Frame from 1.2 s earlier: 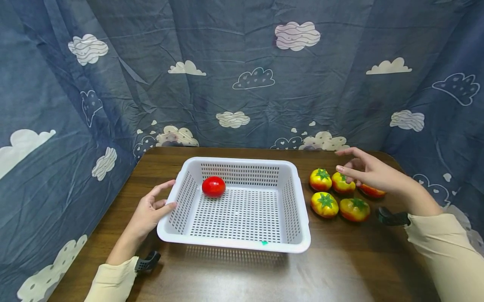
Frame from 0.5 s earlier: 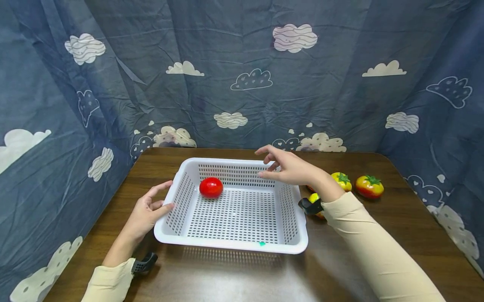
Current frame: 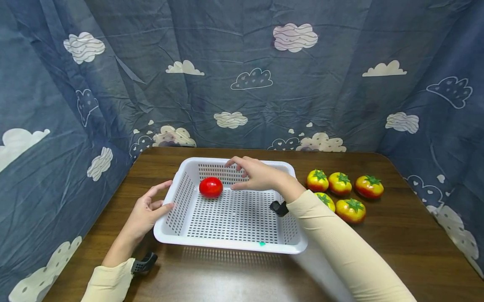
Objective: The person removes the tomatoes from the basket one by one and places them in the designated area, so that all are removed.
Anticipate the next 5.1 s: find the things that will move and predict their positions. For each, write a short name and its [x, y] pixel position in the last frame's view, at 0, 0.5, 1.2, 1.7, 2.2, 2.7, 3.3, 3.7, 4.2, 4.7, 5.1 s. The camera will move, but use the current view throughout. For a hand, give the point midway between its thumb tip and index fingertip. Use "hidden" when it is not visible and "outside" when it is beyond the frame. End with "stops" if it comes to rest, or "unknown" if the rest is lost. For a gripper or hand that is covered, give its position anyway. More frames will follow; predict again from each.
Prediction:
red and yellow tomato: [211, 188] [211, 188] [208, 193] [209, 196] [214, 191] [221, 184] [245, 168] [261, 163] [279, 161] [300, 162] [322, 166]
right hand: [236, 178] [218, 189] [215, 195] [216, 198] [222, 190] [230, 181] [249, 163] [268, 156] [288, 154] [310, 154] [332, 157]

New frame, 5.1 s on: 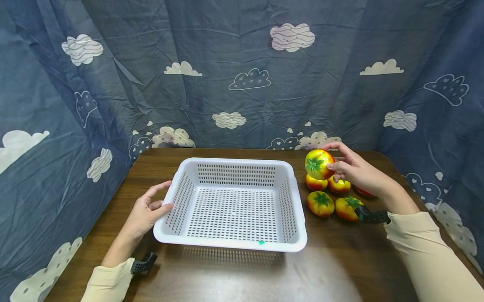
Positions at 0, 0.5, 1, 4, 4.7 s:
red and yellow tomato: [320, 164] [347, 175] [368, 186] [375, 211] [378, 211]
right hand: [329, 156] [358, 167] [381, 178] [390, 206] [388, 205]

